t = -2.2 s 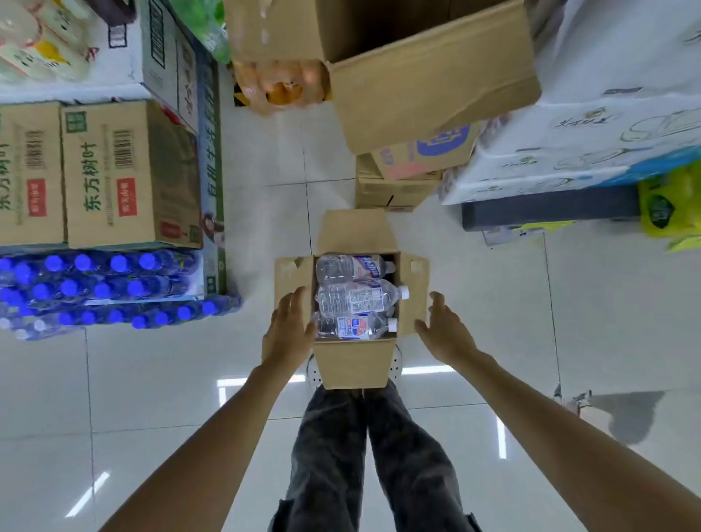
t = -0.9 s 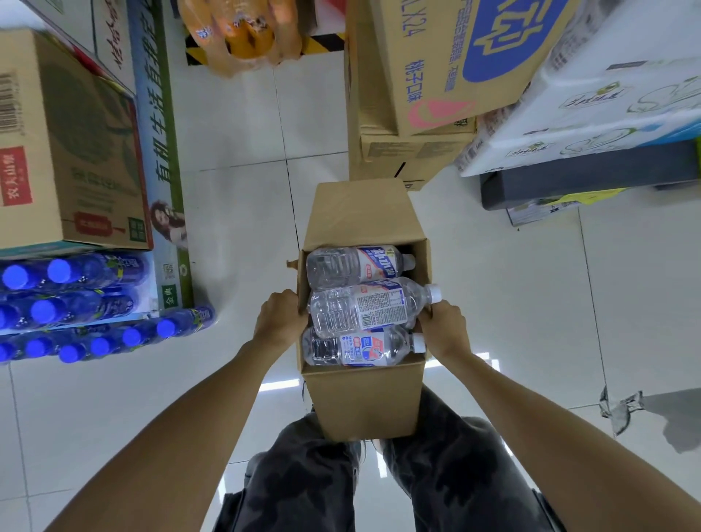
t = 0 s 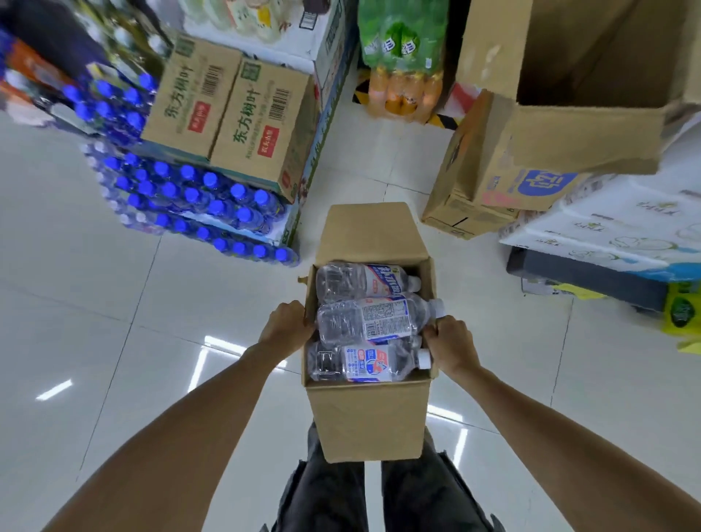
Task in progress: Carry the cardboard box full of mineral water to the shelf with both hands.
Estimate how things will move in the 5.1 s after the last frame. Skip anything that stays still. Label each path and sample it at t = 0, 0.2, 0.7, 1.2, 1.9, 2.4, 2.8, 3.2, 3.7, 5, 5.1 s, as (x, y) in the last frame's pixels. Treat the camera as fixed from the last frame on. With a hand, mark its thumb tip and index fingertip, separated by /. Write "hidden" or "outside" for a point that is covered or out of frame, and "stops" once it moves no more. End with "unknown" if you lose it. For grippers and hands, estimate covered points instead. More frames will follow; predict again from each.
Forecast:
open cardboard box: (369, 327) (331, 344) (158, 398) outside outside outside outside outside outside outside outside
clear water bottle with blue label: (377, 319) (339, 331) (156, 376) outside outside outside outside outside outside outside outside
clear water bottle with blue label: (367, 362) (335, 381) (174, 432) outside outside outside outside outside outside outside outside
clear water bottle with blue label: (366, 282) (320, 292) (124, 350) outside outside outside outside outside outside outside outside
left hand: (311, 316)/(300, 324) (271, 341)/(260, 359) (99, 429)/(90, 454) outside outside outside outside outside outside outside outside
right hand: (432, 324)/(433, 339) (401, 324)/(403, 339) (222, 341)/(238, 343) outside outside outside outside outside outside outside outside

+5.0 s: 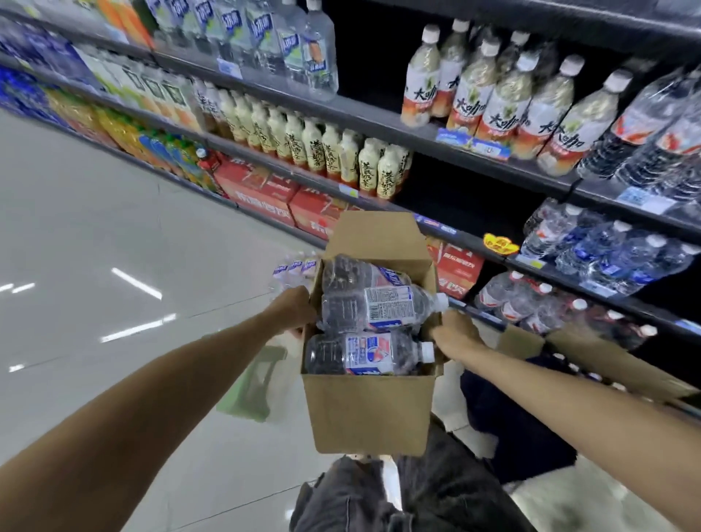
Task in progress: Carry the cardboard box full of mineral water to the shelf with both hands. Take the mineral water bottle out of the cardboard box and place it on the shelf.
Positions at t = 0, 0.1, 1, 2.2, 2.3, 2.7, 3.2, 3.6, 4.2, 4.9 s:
open cardboard box: (371, 327) (377, 308) (398, 273) (396, 298) (394, 299) (393, 302) (392, 305) stops
clear water bottle with blue label: (380, 307) (385, 289) (408, 266) (400, 297) (400, 298) (397, 300) (397, 303) (398, 302) (398, 302) (401, 295)
clear water bottle with blue label: (368, 353) (373, 332) (381, 283) (381, 304) (381, 306) (379, 310) stops
clear water bottle with blue label: (366, 275) (373, 262) (418, 256) (412, 289) (410, 289) stops
left hand: (312, 317)/(308, 316) (319, 298)/(318, 298) (371, 243)/(362, 247) (379, 276)/(376, 275) (380, 280)/(374, 278) (373, 281)/(368, 281) (372, 284)/(374, 280) (387, 276)/(384, 274) (411, 285)/(414, 286) (397, 302)/(411, 292)
right hand: (437, 331)/(436, 332) (441, 315)/(440, 315) (437, 304)/(438, 309) (417, 320)/(414, 329) (417, 321)/(414, 330) (416, 324)/(413, 328) (412, 324)/(410, 332) (453, 313)/(448, 308) (421, 292)/(417, 293) (399, 307)/(408, 286)

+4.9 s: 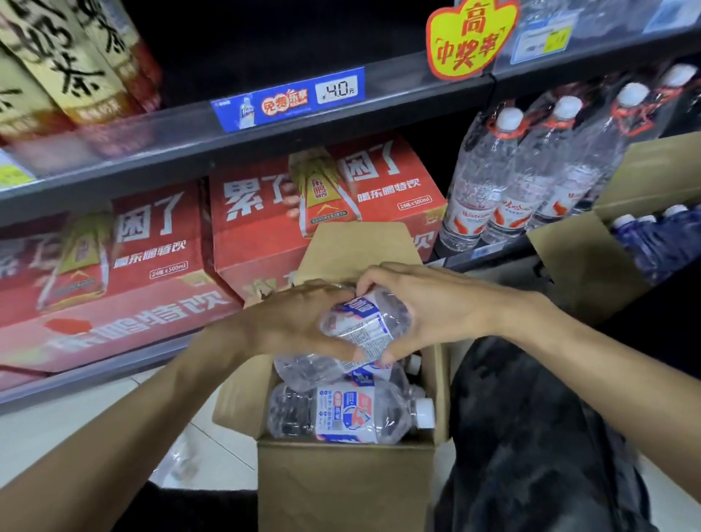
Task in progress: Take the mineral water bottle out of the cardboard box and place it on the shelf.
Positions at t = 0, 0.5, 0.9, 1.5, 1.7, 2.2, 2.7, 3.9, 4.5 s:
clear water bottle with blue label: (356, 332) (319, 287) (319, 264) (219, 61) outside outside outside outside outside
clear water bottle with blue label: (348, 412) (337, 413) (338, 408) (338, 242) (356, 53) outside outside outside outside
left hand: (366, 356)/(370, 306) (326, 323)/(317, 276) (327, 303)/(310, 249) (257, 86)/(189, 11) outside outside outside outside (332, 277)/(351, 255)
right hand: (380, 364)/(357, 296) (350, 477)/(329, 377) (363, 461)/(333, 377) (342, 269)/(313, 192) (333, 37)/outside outside outside outside (339, 262)/(345, 263)

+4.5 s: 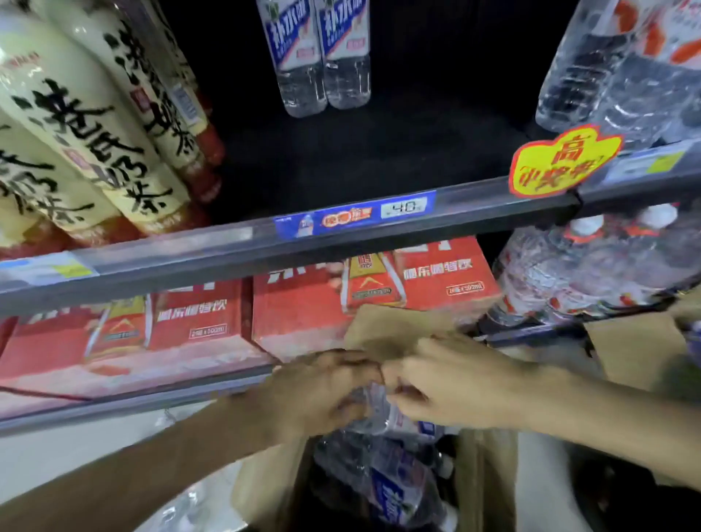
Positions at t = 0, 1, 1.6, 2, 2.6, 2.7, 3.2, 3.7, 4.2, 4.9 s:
clear water bottle with blue label: (378, 415) (380, 416) (350, 383) (315, 344) (305, 21) (322, 21) (373, 55) (396, 55) (406, 19) (401, 24)
clear water bottle with blue label: (386, 478) (367, 482) (364, 486) (395, 521) (483, 5) outside (449, 42) (461, 29) (461, 9) (462, 1)
left hand: (375, 402)/(396, 371) (364, 446)/(392, 378) (326, 430)/(330, 354) (305, 442)/(267, 338) (340, 96)/outside (355, 89)/outside (401, 97)/(338, 38) (438, 82)/(360, 32) (414, 65)/(369, 5) (400, 56)/(385, 74)
right hand: (386, 394)/(389, 383) (398, 528)/(411, 470) (390, 503)/(398, 424) (430, 518)/(426, 402) (508, 74)/outside (486, 34)/outside (455, 58)/outside (463, 16)/outside outside (447, 5)/outside

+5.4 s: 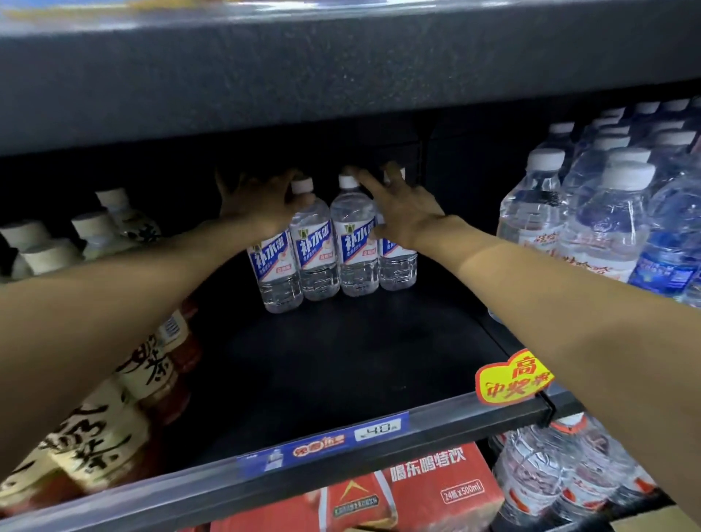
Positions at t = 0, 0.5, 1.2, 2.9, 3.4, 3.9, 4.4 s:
clear water bottle with blue label: (273, 252) (271, 256) (270, 235) stops
left hand: (307, 195)/(297, 178) (300, 209)/(300, 167) outside/(338, 522) outside outside outside outside
right hand: (376, 232)/(353, 165) (372, 237)/(360, 163) outside outside outside outside outside

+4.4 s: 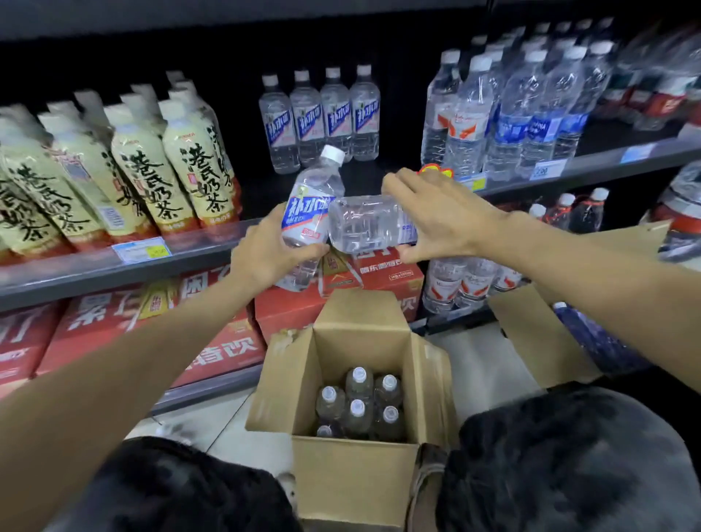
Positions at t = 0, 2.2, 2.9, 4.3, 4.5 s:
clear water bottle with blue label: (309, 217) (277, 139) (288, 140) (283, 133) (282, 131)
clear water bottle with blue label: (378, 224) (322, 142) (358, 163) (310, 130) (310, 129)
left hand: (328, 247)/(303, 215) (303, 163)/(267, 147) (313, 165)/(276, 142) (303, 158)/(260, 134) (303, 155)/(256, 127)
right hand: (402, 252)/(394, 194) (326, 149)/(311, 138) (386, 171)/(359, 142) (317, 138)/(284, 81) (318, 128)/(282, 72)

